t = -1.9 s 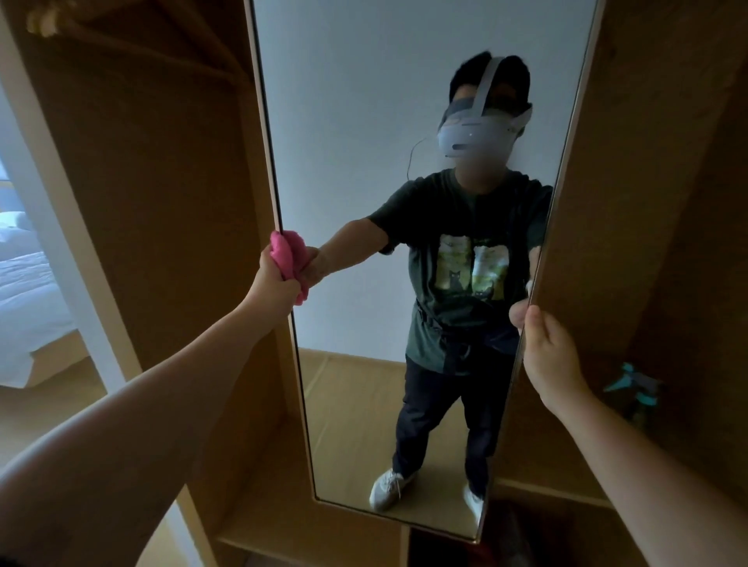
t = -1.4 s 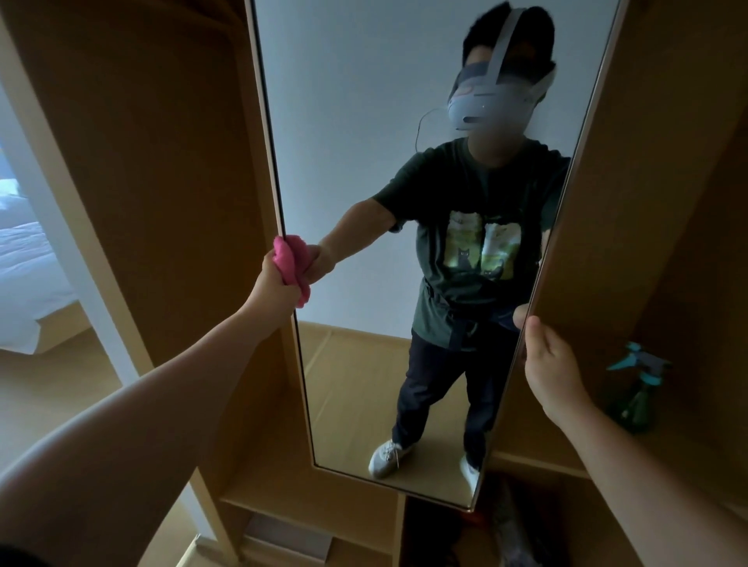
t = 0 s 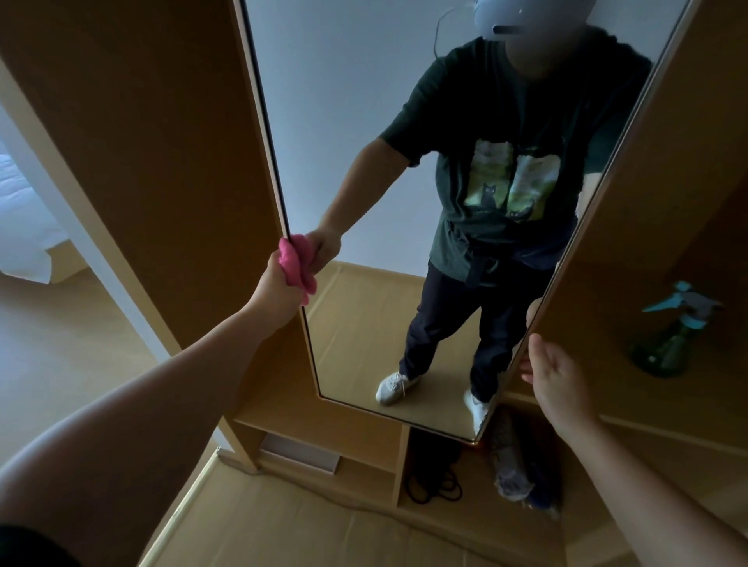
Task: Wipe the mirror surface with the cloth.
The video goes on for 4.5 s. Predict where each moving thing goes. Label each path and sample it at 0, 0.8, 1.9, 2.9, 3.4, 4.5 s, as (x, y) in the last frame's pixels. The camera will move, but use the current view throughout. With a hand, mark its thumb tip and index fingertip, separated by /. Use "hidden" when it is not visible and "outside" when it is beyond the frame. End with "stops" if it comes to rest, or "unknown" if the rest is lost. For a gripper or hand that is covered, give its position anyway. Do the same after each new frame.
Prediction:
pink cloth: (292, 267) (300, 307) (307, 355) (314, 383) (327, 406) (400, 427)
framed full-length mirror: (427, 181) (427, 215) (416, 261) (413, 289) (412, 293) (419, 303)
left hand: (303, 296)/(298, 257) (308, 334)/(315, 299) (316, 382)/(311, 344) (319, 406)/(325, 377) (334, 418)/(345, 398) (414, 449)/(404, 421)
right hand: (534, 338)/(520, 362) (511, 381)/(502, 388) (492, 426)/(490, 415) (480, 434)/(477, 436) (480, 434)/(478, 435) (479, 436)/(478, 443)

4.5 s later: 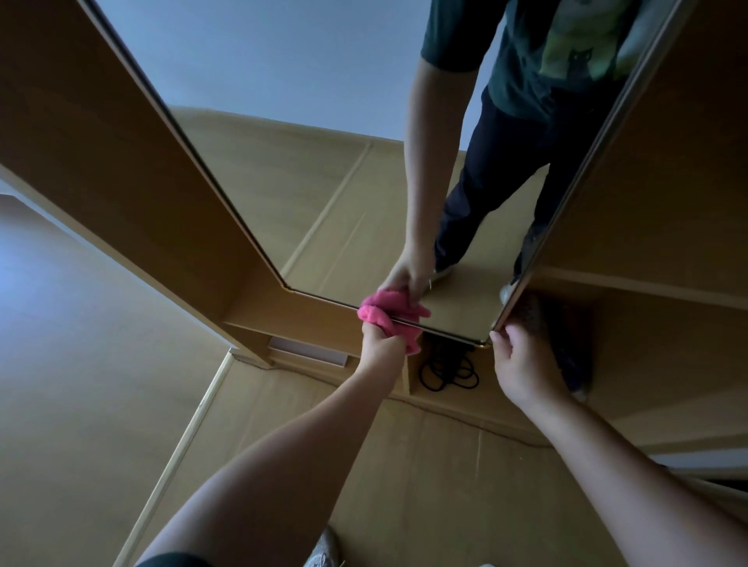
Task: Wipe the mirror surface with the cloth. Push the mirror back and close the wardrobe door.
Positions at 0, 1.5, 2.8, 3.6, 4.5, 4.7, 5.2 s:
pink cloth: (389, 324) outside hidden hidden hidden hidden hidden
left hand: (406, 349)/(395, 316) outside unknown

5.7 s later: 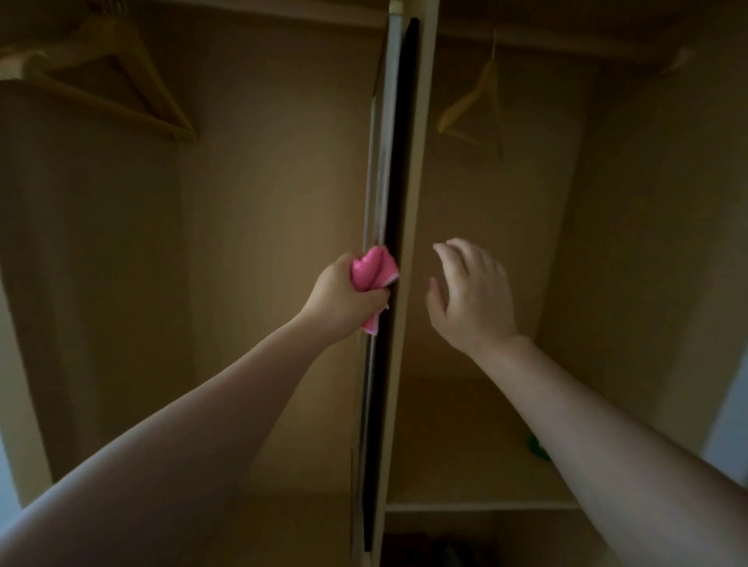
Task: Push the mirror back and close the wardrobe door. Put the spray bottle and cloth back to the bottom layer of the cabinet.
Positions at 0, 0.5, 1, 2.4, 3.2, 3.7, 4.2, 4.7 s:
pink cloth: (374, 276) (498, 341) (514, 363) (463, 376) outside outside outside outside
teal spray bottle: (538, 448) (538, 448) (538, 448) (524, 411) outside outside outside outside
left hand: (384, 301)/(376, 275) (506, 363)/(500, 335) (521, 377)/(515, 358) (475, 392)/(468, 367) outside/(228, 551) outside outside outside
right hand: (432, 280)/(437, 249) (552, 351)/(552, 325) (577, 401)/(581, 371) (518, 380)/(513, 367) (336, 556)/(333, 545) outside outside outside

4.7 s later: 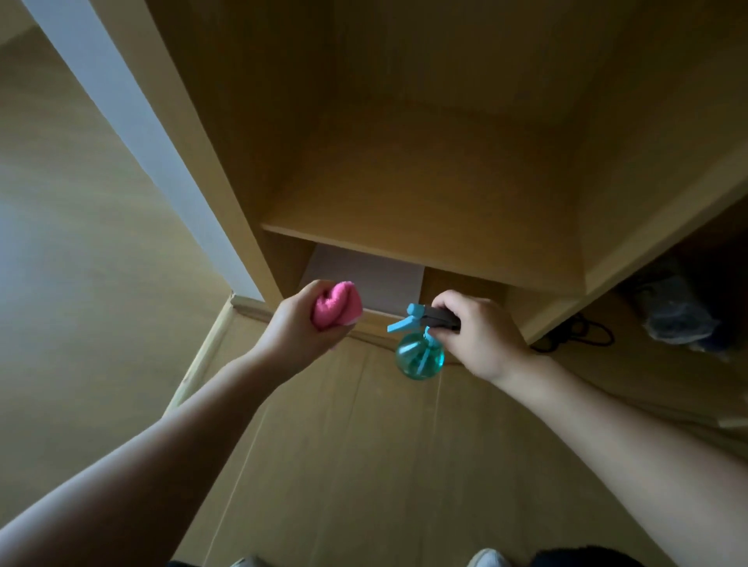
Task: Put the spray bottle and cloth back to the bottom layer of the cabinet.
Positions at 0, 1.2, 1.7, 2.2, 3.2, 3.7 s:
pink cloth: (338, 305) (390, 309) (384, 308) (367, 312) (361, 287) (366, 283)
teal spray bottle: (421, 344) (452, 327) (456, 311) stops
left hand: (354, 326)/(346, 295) (397, 323)/(393, 301) (395, 325)/(388, 299) (367, 329)/(366, 298) (330, 272)/(337, 268) (341, 286)/(345, 274)
right hand: (432, 333)/(434, 320) (460, 340)/(453, 322) (452, 347)/(444, 322) (364, 336)/(364, 313) (393, 281)/(383, 279) (390, 298)/(388, 281)

